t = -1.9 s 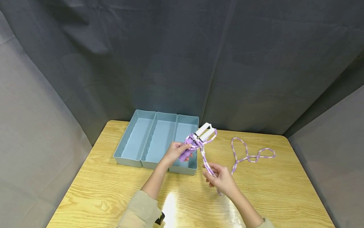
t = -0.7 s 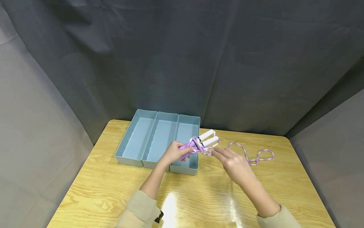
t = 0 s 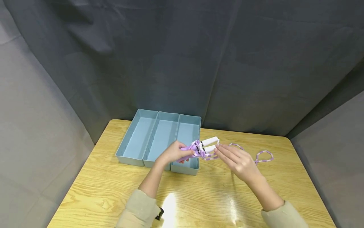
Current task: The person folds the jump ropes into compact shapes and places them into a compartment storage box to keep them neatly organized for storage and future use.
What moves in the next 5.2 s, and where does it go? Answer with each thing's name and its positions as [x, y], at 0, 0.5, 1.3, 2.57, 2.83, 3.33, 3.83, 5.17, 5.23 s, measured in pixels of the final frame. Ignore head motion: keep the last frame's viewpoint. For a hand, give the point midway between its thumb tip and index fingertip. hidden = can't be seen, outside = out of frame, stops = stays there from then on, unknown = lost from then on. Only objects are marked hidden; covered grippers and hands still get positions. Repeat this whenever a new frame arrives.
purple and white beaded jump rope: [200, 149] [199, 149] [202, 163] [208, 167] [208, 166] [206, 159] [205, 153] [199, 140] hidden
left hand: [196, 155] [195, 155] [195, 165] [199, 169] [199, 168] [199, 163] [199, 159] [195, 148] unknown
right hand: [224, 150] [225, 147] [219, 145] [214, 142] [213, 142] [208, 146] [214, 156] [214, 161] unknown

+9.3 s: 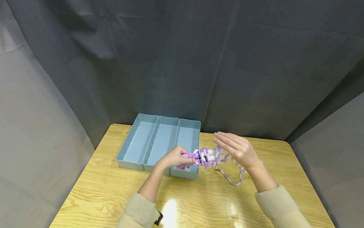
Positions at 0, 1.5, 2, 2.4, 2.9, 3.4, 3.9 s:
purple and white beaded jump rope: [204, 157] [208, 165] [207, 162] [206, 158] [202, 151] [200, 143] hidden
left hand: [197, 163] [199, 168] [199, 167] [199, 164] [197, 158] [196, 153] unknown
right hand: [222, 139] [214, 147] [211, 148] unknown

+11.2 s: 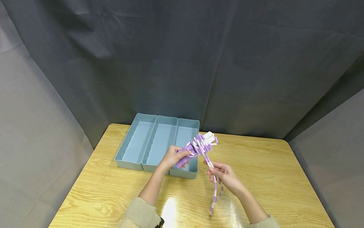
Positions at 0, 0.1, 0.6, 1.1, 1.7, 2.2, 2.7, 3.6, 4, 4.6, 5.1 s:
purple and white beaded jump rope: [200, 145] [200, 145] [199, 144] [199, 145] [199, 146] [202, 151] [204, 159] [206, 167] [207, 167] [205, 163] [203, 157]
left hand: [195, 154] [195, 154] [194, 154] [194, 155] [193, 155] [196, 159] [197, 164] [195, 169] [196, 170] [196, 167] [195, 162]
right hand: [212, 165] [212, 164] [213, 165] [216, 166] [220, 158] [219, 155] [217, 150] [214, 145] [214, 146] [214, 152] [211, 156]

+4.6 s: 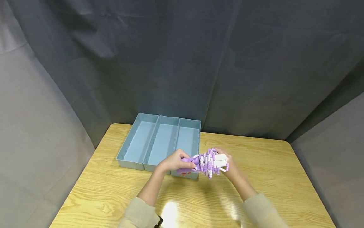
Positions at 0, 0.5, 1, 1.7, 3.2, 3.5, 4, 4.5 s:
purple and white beaded jump rope: [207, 163] [204, 157] [203, 154] [203, 149] [205, 150] stops
left hand: [197, 167] [196, 162] [196, 161] [196, 157] [199, 157] stops
right hand: [216, 152] [213, 156] [217, 163] [222, 156] [230, 154] [235, 150] [237, 147] [231, 151]

